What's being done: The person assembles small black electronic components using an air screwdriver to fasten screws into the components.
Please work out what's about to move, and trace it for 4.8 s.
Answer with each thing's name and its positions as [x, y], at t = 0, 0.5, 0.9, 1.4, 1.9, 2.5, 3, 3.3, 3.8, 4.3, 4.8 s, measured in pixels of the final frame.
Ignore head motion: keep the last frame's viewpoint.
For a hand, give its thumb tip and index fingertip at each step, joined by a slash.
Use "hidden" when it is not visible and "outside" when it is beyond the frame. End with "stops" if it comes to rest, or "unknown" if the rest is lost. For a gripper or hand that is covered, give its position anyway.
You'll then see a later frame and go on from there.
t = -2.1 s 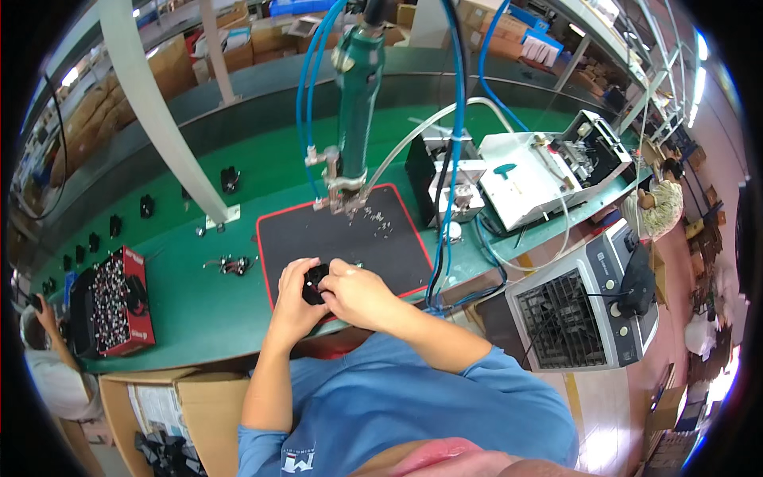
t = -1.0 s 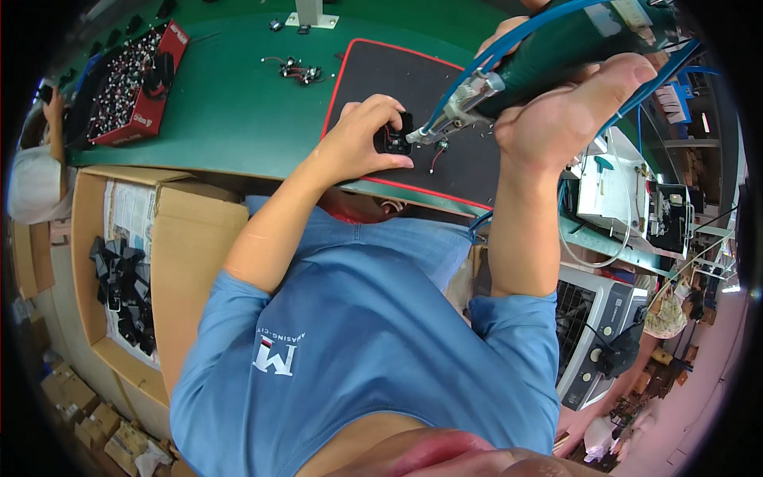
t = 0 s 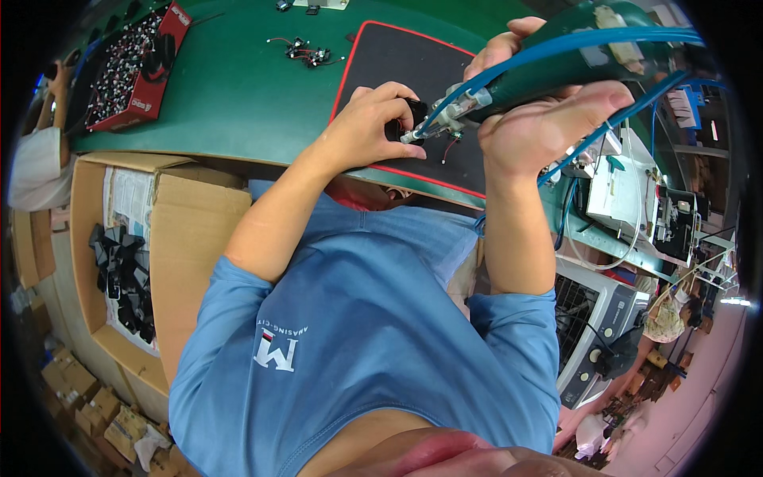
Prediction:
green air screwdriver: [554, 62] [542, 44] [535, 52] [619, 38] [583, 27] stops
black plastic housing: [407, 123] [406, 130] [404, 130] [410, 123] outside outside stops
black plastic housing: hidden hidden hidden hidden hidden hidden [128, 239] [117, 241] [320, 126] [416, 137] [418, 141]
small wired circuit board: [455, 135] [455, 135] [455, 135] [455, 135] [455, 135] [456, 134] [459, 146] [448, 138] [449, 145] [426, 147] [418, 145]
left hand: [416, 157]/[407, 123] [412, 164]/[416, 100] [414, 165]/[415, 101] [417, 160]/[421, 96] outside [163, 143]/[165, 118] [153, 246]/[126, 237] [130, 236]/[114, 227] [335, 167]/[312, 72] [413, 162]/[437, 115] [416, 166]/[440, 119]
right hand: [633, 120]/[525, 24] [648, 64]/outside [643, 84]/outside unknown

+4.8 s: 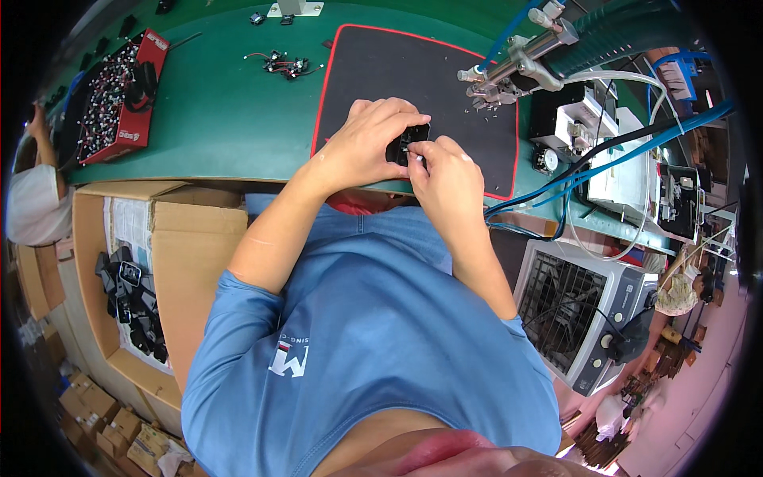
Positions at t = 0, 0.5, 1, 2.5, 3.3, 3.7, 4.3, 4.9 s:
green air screwdriver: [608, 33] [566, 9] [564, 51] [533, 45] [517, 28] [630, 67] outside outside
black plastic housing: [408, 143] [402, 130] [400, 131] [403, 137] [401, 136] [403, 46] outside outside
left hand: [408, 169]/[429, 119] [409, 162]/[411, 114] [416, 163]/[397, 137] [417, 169]/[412, 118] [413, 164]/[406, 113] [405, 73]/[409, 23] outside [117, 266]/[102, 247]

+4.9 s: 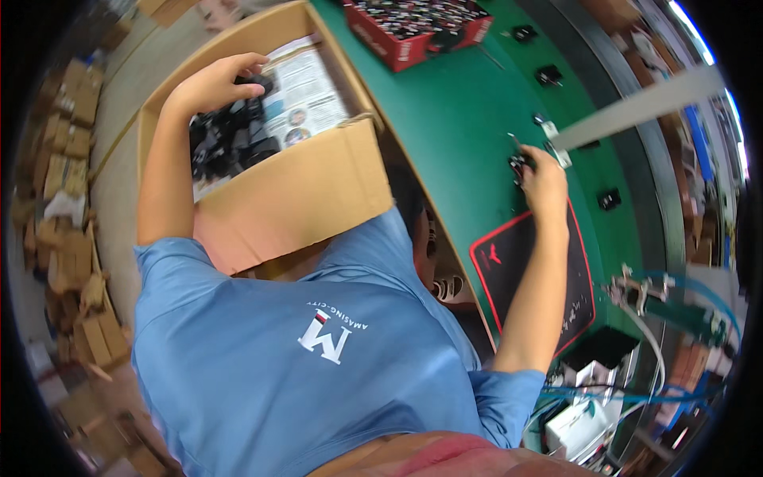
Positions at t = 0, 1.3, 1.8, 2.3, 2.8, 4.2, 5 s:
green air screwdriver: [689, 317] [689, 317] [689, 317] [689, 317] [689, 317] [689, 317] [637, 340]
black plastic housing: hidden [251, 107] [259, 85] [527, 260] [523, 287] [524, 289] [523, 282]
small wired circuit board: [522, 160] [515, 311] [516, 312] [509, 323] [512, 317] [516, 290] [516, 284]
left hand: [254, 89]/[262, 62] [254, 124]/[251, 91] [265, 101]/[254, 70] [504, 261]/[546, 253] [486, 293]/[544, 272] [504, 307]/[541, 286] [505, 305]/[533, 284]
right hand: [528, 166]/[524, 147] [510, 312]/[516, 313] [515, 316]/[519, 317] [508, 328]/[512, 325] [511, 324]/[516, 322] [571, 331]/[575, 333] [648, 385]/[652, 309]

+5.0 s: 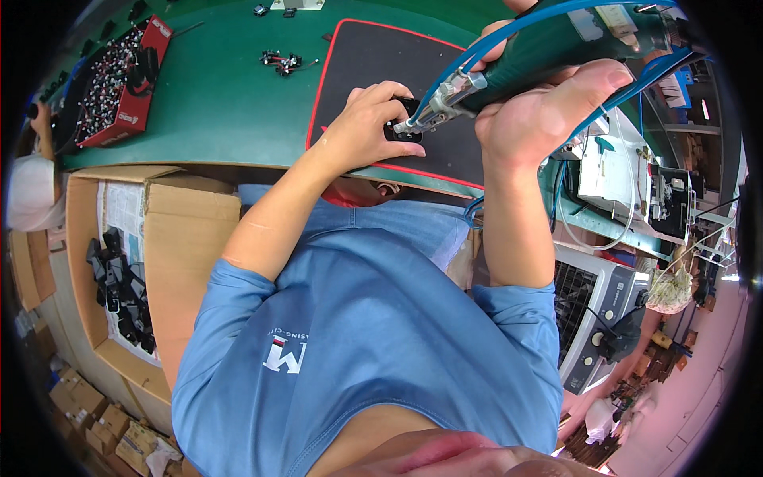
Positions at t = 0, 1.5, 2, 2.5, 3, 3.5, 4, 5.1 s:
green air screwdriver: [551, 50] [521, 42] [606, 37] [564, 67] [609, 30] stops
black plastic housing: [403, 122] [405, 129] [403, 121] outside outside outside outside hidden
black plastic housing: hidden hidden hidden hidden hidden hidden [115, 237] [326, 105]
small wired circuit board: hidden hidden hidden hidden hidden [294, 54] [330, 46] [398, 137]
left hand: [415, 153]/[417, 112] [417, 160]/[411, 108] [412, 159]/[414, 96] [416, 5]/outside outside [108, 260]/[97, 238] [126, 239]/[103, 224] [291, 86]/[336, 64]
right hand: [627, 88]/[528, 4] [593, 65]/[488, 1] unknown

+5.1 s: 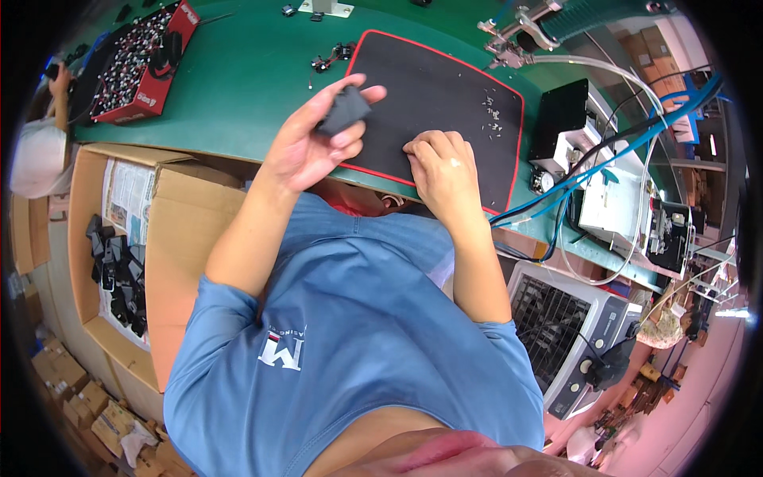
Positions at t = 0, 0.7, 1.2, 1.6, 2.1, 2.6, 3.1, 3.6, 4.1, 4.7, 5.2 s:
green air screwdriver: [587, 14] [587, 14] [587, 14] [587, 14] [587, 14] [587, 14] [596, 56] [609, 65] [558, 67] [548, 75] [602, 70]
black plastic housing: [343, 111] [400, 124] [403, 129] [403, 131] [406, 138] stops
left hand: [312, 88]/[358, 73] [406, 153]/[419, 82] [403, 156]/[416, 95] [404, 158]/[415, 102] [402, 161]/[419, 111] [412, 168]/[418, 115] [413, 167]/[403, 139] [412, 166]/[401, 139] [416, 167]/[407, 134] [417, 168]/[406, 136] [418, 169]/[414, 120]
right hand: [417, 157]/[410, 149] [419, 150]/[419, 139] [411, 148]/[413, 138] [410, 148]/[415, 141] [408, 147]/[411, 141] [544, 133]/[569, 126] [686, 75]/outside [715, 114]/outside [646, 83]/[542, 7] [629, 112]/[548, 25] [687, 81]/outside

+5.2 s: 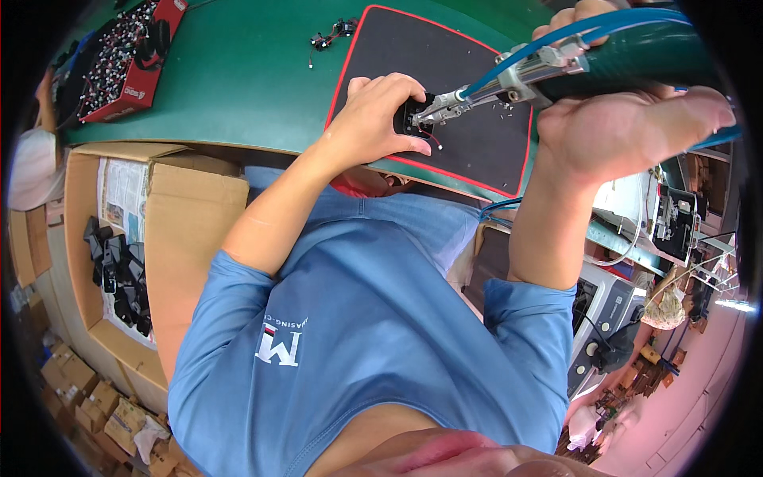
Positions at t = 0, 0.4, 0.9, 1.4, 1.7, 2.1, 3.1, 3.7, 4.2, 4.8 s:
green air screwdriver: [626, 62] [555, 39] [537, 46] [664, 89] [626, 56] stops
black plastic housing: [414, 117] [414, 123] [411, 124] [432, 68] outside outside stops
black plastic housing: hidden hidden hidden hidden hidden hidden hidden hidden [100, 212] [287, 88]
small wired circuit board: [412, 124] [413, 128] [411, 128] [428, 75] hidden hidden hidden hidden hidden hidden
small wired circuit board: hidden hidden hidden [343, 31] [343, 31] [343, 31] [361, 39] [427, 137] [446, 140] [447, 147]
left hand: [426, 151]/[421, 101] [425, 156]/[414, 93] [423, 154]/[418, 96] [433, 98]/[443, 49] outside outside [132, 233]/[121, 216] [172, 241]/[165, 233] [82, 212]/[81, 194] [289, 101]/[281, 58]

